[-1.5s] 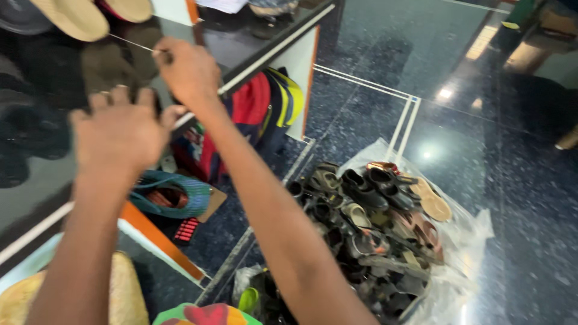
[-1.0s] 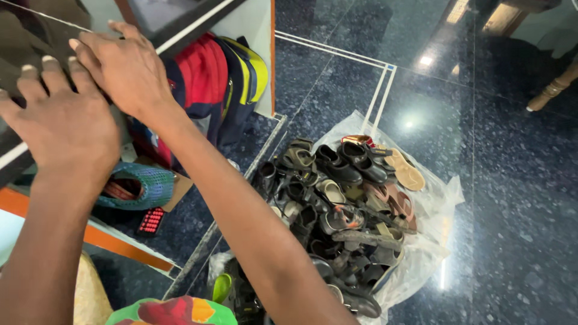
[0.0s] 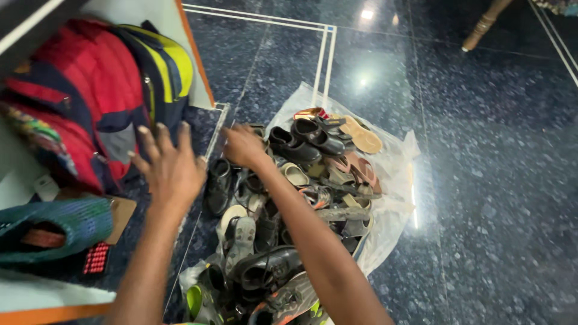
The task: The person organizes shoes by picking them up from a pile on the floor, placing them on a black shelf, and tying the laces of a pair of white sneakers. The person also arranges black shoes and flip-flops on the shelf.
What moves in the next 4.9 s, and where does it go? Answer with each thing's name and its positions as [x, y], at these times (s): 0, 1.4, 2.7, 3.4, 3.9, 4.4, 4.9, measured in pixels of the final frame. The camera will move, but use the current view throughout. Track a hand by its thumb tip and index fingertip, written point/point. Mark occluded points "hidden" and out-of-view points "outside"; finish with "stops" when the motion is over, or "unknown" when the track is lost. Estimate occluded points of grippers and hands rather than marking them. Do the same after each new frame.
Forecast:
black buckle-strap shoe: [293, 146] [293, 146] [288, 183] [302, 175] [290, 185] [267, 158] [251, 83]
black buckle-strap shoe: [318, 137] [327, 132] [311, 182] [321, 192] [319, 190] [313, 196] [313, 196]
left hand: [203, 159]/[183, 124] [293, 229]/[295, 209] [287, 232]/[285, 223] [297, 218]/[302, 196] [280, 221]/[278, 214] [265, 168]/[253, 178] [248, 96]/[234, 115]
right hand: [224, 147]/[222, 132] [312, 149]/[320, 139] [297, 211]/[290, 205] [302, 219]/[298, 210] [304, 211]/[301, 184] [313, 197]/[317, 177] [314, 162]/[321, 146]

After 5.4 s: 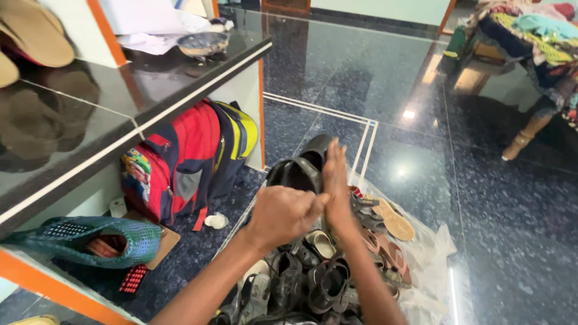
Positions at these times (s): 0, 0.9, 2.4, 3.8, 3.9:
black buckle-strap shoe: [303, 170] [260, 100] outside hidden hidden
left hand: [324, 199]/[306, 210] [317, 149]/[317, 87] [50, 102]/outside unknown
right hand: [326, 165]/[333, 142] [300, 128]/[297, 102] outside unknown

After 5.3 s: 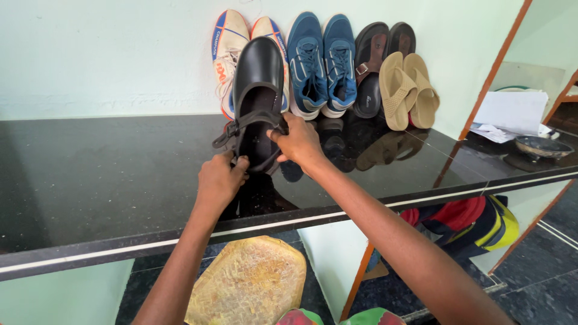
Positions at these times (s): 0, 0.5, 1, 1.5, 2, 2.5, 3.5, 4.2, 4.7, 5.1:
black buckle-strap shoe: [258, 102] [193, 90] [153, 71] [158, 70] [166, 67] [169, 66] [169, 68] [165, 66] stops
left hand: [246, 157]/[241, 165] [192, 149]/[194, 162] [152, 123]/[155, 137] [146, 98]/[143, 101] [153, 95]/[153, 95] [174, 111]/[160, 101] [175, 119]/[163, 103] [176, 124]/[164, 102] [178, 123]/[163, 103] [177, 122]/[159, 100]
right hand: [270, 133]/[279, 121] [214, 122]/[222, 108] [173, 104]/[177, 81] [180, 90]/[173, 75] [180, 95]/[178, 82] [179, 111]/[177, 90] [183, 118]/[172, 97] stops

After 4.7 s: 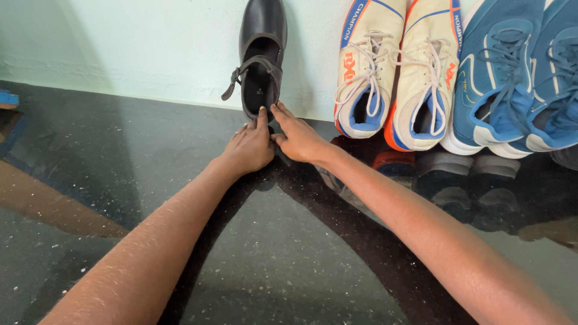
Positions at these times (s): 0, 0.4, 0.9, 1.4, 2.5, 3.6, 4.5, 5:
left hand: [270, 144]/[258, 107] [270, 141]/[253, 104] [262, 138]/[246, 94] [271, 129]/[284, 84] unknown
right hand: [276, 138]/[274, 105] [274, 139]/[273, 104] [277, 138]/[280, 97] [293, 141]/[300, 85] unknown

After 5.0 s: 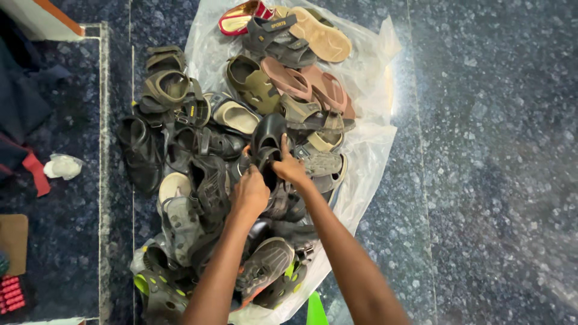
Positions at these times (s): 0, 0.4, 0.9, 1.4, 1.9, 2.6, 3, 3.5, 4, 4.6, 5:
black buckle-strap shoe: [268, 153] [266, 147] [173, 136] outside hidden hidden hidden hidden hidden hidden hidden
left hand: [260, 185]/[250, 166] [255, 191]/[249, 158] [219, 199]/[167, 105] unknown
right hand: [271, 163]/[288, 134] [278, 158]/[286, 128] [212, 118]/[196, 87] unknown

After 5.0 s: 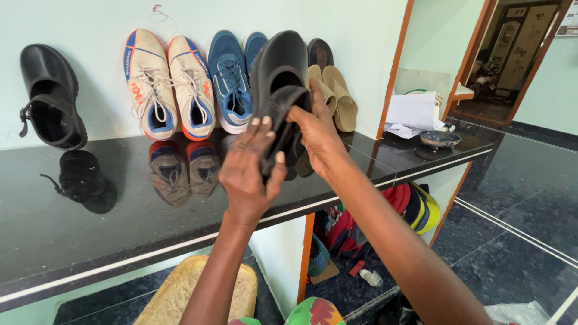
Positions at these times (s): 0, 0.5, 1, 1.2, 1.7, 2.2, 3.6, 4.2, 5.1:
black buckle-strap shoe: [280, 99] [286, 107] [277, 144] [261, 124] [210, 108] [112, 125] [64, 100] [74, 88] [83, 86]
left hand: [280, 149]/[268, 132] [332, 188]/[304, 113] [263, 84]/[252, 78] [226, 74]/[206, 55] [210, 126]/[185, 111] [150, 170]/[77, 130] [69, 165]/[60, 158] [72, 137]/[67, 133] [85, 127]/[73, 118]
right hand: [285, 112]/[313, 82] [304, 111]/[301, 89] [283, 116]/[274, 99] [281, 106]/[265, 85] [234, 122]/[211, 105] [137, 126]/[130, 91] [89, 130]/[101, 103] [86, 128]/[104, 84] [101, 124]/[101, 121]

